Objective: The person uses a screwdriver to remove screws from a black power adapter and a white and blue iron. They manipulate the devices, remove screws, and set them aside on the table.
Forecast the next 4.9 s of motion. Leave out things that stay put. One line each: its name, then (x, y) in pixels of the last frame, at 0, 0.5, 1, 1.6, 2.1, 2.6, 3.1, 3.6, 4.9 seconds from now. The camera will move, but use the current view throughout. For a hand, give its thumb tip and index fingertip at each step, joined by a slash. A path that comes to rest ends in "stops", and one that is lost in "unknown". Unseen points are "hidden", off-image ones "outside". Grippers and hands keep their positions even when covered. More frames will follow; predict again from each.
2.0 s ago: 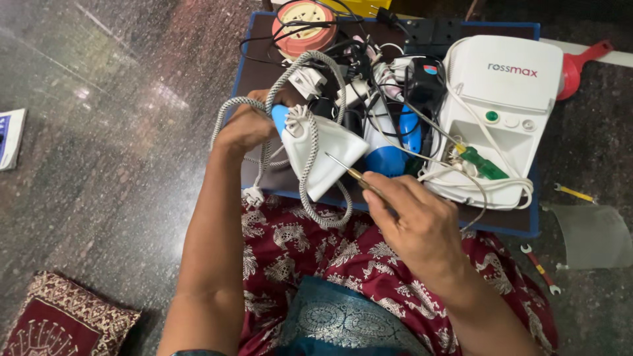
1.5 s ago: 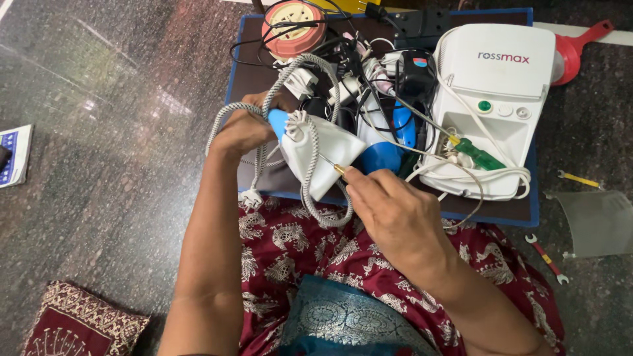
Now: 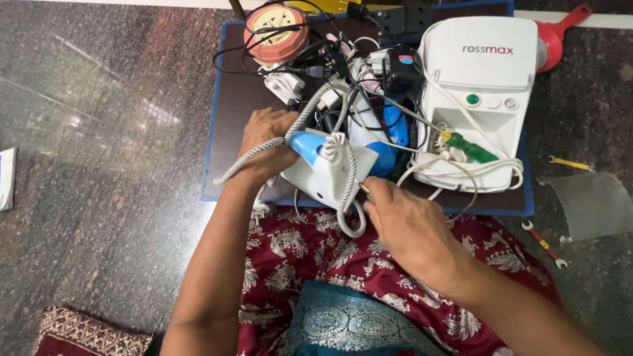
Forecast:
white and blue iron with braided cord: (319, 165) (318, 168) (321, 166) (322, 159) (320, 158) (319, 155) stops
small amber-handled screwdriver: (366, 190) (370, 186) (374, 190) (376, 182) (375, 175) (372, 178) (375, 174) (372, 174) (378, 101)
left hand: (300, 139)/(292, 137) (306, 141)/(301, 133) (312, 137)/(304, 130) (314, 125)/(310, 120) (315, 124)/(308, 119) (314, 122)/(312, 111) (312, 120)/(309, 113) (311, 120)/(306, 112) (309, 138)/(305, 110)
right hand: (367, 201)/(373, 183) (380, 202)/(375, 182) (379, 191)/(370, 201) (381, 189)/(382, 177) (383, 187)/(383, 173) (372, 193)/(380, 170) (376, 181)/(379, 168) (374, 177)/(377, 166) (357, 106)/(361, 99)

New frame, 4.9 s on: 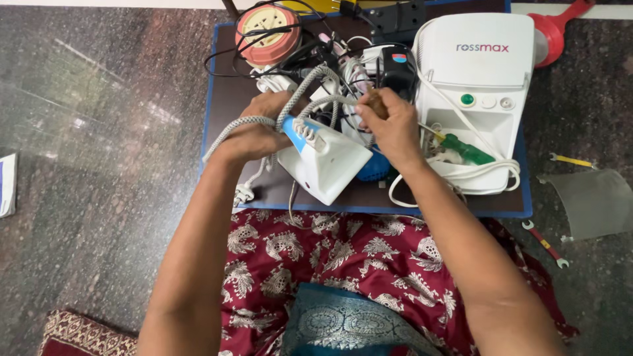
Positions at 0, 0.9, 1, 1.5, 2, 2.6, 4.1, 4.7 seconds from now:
small amber-handled screwdriver: (376, 102) (380, 182) (367, 177) (352, 166) (352, 167) (357, 170) (363, 164) (365, 166)
left hand: (307, 138)/(304, 111) (307, 128)/(304, 113) (308, 127)/(305, 112) (309, 127)/(302, 113) (310, 130)/(303, 115) stops
right hand: (355, 107)/(359, 100) (383, 191)/(379, 163) (367, 187)/(362, 165) (364, 187)/(354, 161) (367, 183)/(357, 164) (360, 184)/(367, 169) (376, 167)/(389, 167) (362, 181)/(374, 163)

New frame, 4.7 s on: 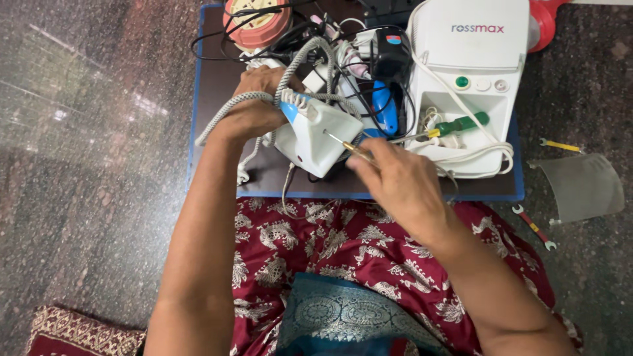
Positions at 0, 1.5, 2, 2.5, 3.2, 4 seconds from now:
white and blue iron with braided cord: (311, 129) (320, 124) (318, 125) (320, 122) (319, 121) (323, 117)
small amber-handled screwdriver: (356, 150) (383, 153) (367, 153) (370, 150) (366, 146) (376, 137)
left hand: (304, 112)/(299, 96) (315, 105)/(325, 88) (316, 107)/(325, 91) (315, 104)/(329, 84) (315, 105)/(329, 84) (321, 100)/(321, 85)
right hand: (354, 165)/(366, 147) (387, 161)/(392, 142) (375, 160)/(372, 146) (369, 156)/(381, 146) (369, 155)/(370, 140) (379, 143)/(381, 130)

